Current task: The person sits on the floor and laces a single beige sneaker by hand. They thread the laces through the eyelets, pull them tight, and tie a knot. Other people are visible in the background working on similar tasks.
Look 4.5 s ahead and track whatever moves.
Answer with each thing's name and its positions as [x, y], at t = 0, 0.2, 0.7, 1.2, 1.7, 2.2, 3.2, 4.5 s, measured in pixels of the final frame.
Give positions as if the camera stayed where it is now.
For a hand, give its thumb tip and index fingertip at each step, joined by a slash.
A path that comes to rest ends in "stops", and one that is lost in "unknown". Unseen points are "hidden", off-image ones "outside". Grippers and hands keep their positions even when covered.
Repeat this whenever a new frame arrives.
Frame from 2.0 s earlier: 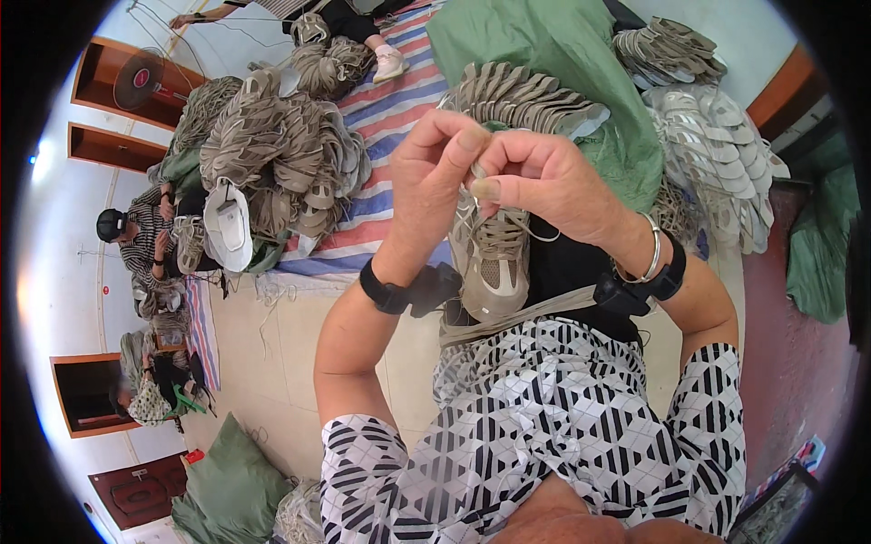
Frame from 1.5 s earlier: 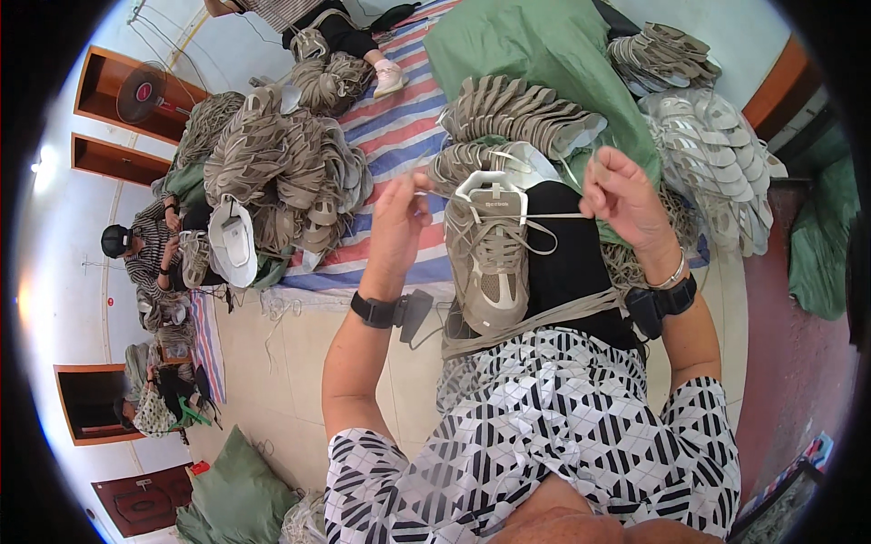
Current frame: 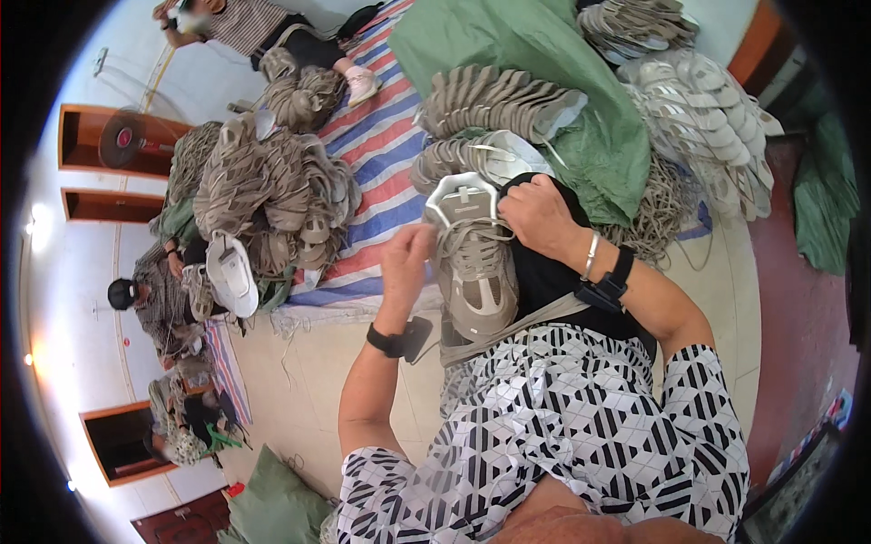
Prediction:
beige sneaker upper with white lining: [474, 258] [472, 257] [469, 258] [473, 256] [472, 254] [470, 263] [450, 270] hidden
beige shoelace: [476, 245] [477, 240] [479, 242] [481, 244] [481, 245] [475, 247] [449, 253] hidden
left hand: [425, 231]/[432, 231] [437, 230]/[442, 233] [451, 218]/[444, 216] [435, 233]/[435, 216] [433, 230]/[432, 218] [432, 233]/[431, 220] [406, 213]/[415, 208] [419, 219]/[436, 217]
right hand: [508, 214]/[514, 215] [512, 211]/[512, 208] [514, 207]/[507, 196] [502, 216]/[505, 211] [486, 188]/[491, 189] [452, 224]/[449, 217] [495, 235]/[474, 211] [461, 173]/[457, 172]

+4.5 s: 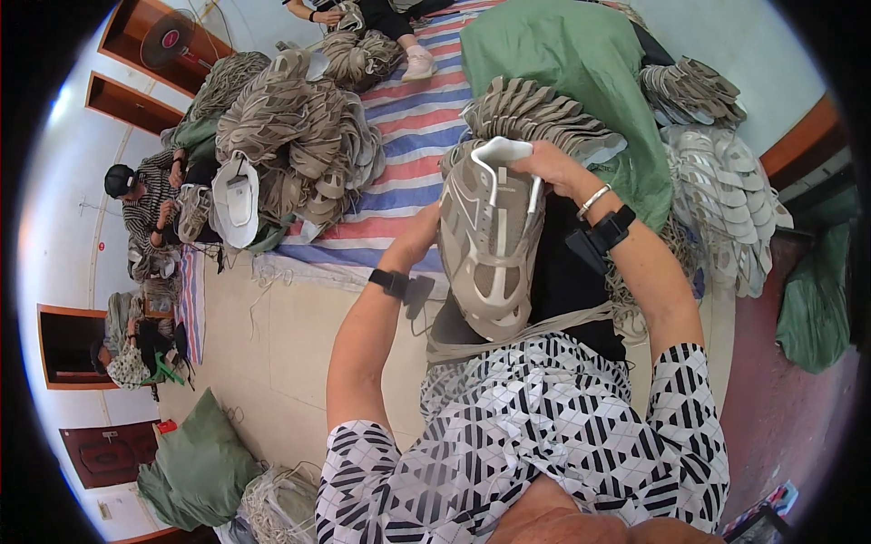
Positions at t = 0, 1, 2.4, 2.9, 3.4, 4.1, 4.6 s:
beige sneaker upper with white lining: [490, 241] [502, 259] [513, 241] stops
beige shoelace: hidden hidden [541, 323] [606, 278] [563, 283] [541, 299] [516, 270]
left hand: [455, 197]/[468, 202] [495, 208]/[475, 177] [539, 327]/[547, 314] [437, 284]/[435, 298] [486, 293]/[475, 293] [513, 268]/[510, 267] [507, 256]/[491, 250]
right hand: [509, 168]/[503, 167] [506, 215]/[517, 204] [553, 327]/[558, 321] [726, 264]/[730, 283] [624, 230]/[613, 214] [587, 270]/[583, 273] [540, 243]/[537, 239]

